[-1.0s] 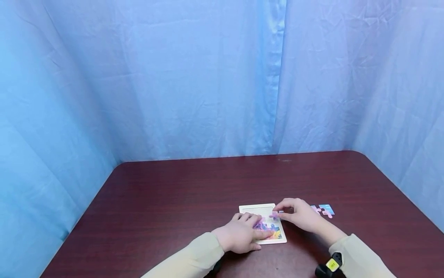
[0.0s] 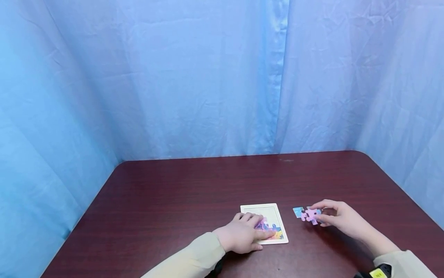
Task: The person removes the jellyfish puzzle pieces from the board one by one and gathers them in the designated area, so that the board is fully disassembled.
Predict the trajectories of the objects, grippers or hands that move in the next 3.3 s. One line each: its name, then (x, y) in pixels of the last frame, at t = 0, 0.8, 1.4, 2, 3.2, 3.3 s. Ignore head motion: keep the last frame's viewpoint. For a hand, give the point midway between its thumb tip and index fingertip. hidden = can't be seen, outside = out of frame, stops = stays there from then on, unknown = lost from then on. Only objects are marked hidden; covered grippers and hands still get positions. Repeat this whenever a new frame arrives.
pink and blue edge puzzle piece: (313, 215) (339, 219) (336, 224) stops
right hand: (314, 212) (338, 218) (336, 222) (337, 220) (334, 218) (331, 217)

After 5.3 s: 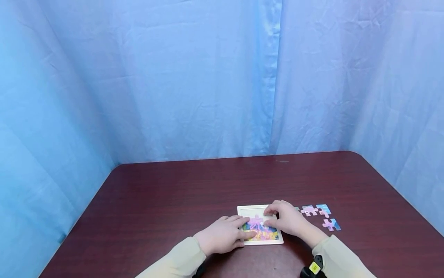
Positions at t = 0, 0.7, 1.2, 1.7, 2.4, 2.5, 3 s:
pink and purple center puzzle piece: (259, 224) (259, 224) (259, 224) (258, 223) (259, 221) (260, 221) (270, 220)

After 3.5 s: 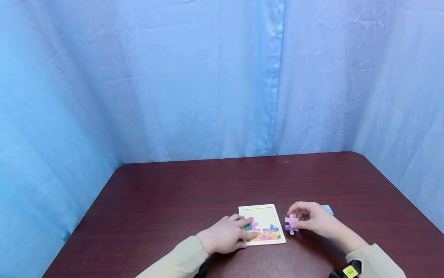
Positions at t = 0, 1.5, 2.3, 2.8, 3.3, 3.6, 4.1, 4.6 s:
pink and purple center puzzle piece: (292, 223) (320, 225) stops
right hand: (292, 220) (318, 221) (318, 221) (311, 217) (293, 218) (277, 220) (261, 219) (257, 220)

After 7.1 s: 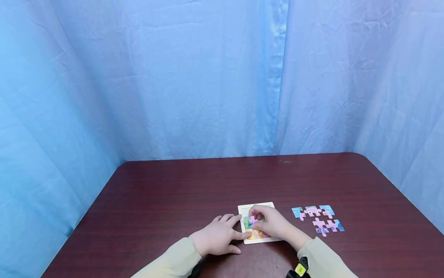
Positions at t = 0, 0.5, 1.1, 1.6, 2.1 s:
green and pink edge puzzle piece: (250, 222) (249, 221) (250, 222) (252, 220) (266, 217)
right hand: (254, 222) (253, 219) (254, 219) (256, 218) (269, 215)

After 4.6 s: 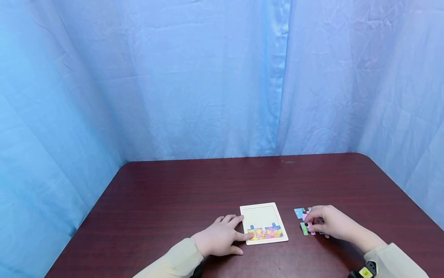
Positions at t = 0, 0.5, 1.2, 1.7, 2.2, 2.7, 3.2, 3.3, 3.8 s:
right hand: (309, 226) (309, 225) (293, 227) (277, 228) stops

